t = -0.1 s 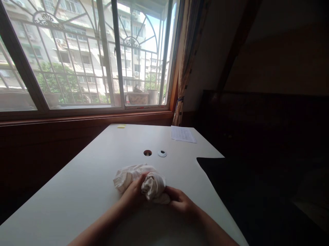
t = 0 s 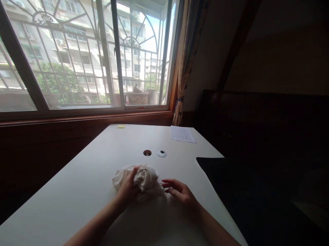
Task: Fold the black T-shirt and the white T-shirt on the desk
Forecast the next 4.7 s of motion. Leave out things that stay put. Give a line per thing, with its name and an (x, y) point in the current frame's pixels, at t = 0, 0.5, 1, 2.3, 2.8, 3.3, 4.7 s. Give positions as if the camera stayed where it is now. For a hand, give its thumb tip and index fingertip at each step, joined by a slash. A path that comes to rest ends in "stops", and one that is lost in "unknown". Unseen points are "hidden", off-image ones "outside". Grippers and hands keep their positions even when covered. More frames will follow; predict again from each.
white T-shirt: (139, 182) (108, 178) (80, 174) (72, 175) stops
black T-shirt: (241, 195) (241, 195) (241, 195) (241, 195) (241, 195) (246, 199) (142, 183)
right hand: (170, 189)/(162, 182) (180, 178)/(174, 176) (194, 173)/(188, 171) (194, 174)/(188, 172) (229, 182)/(226, 177) (242, 186)/(243, 191) (203, 124)/(200, 124)

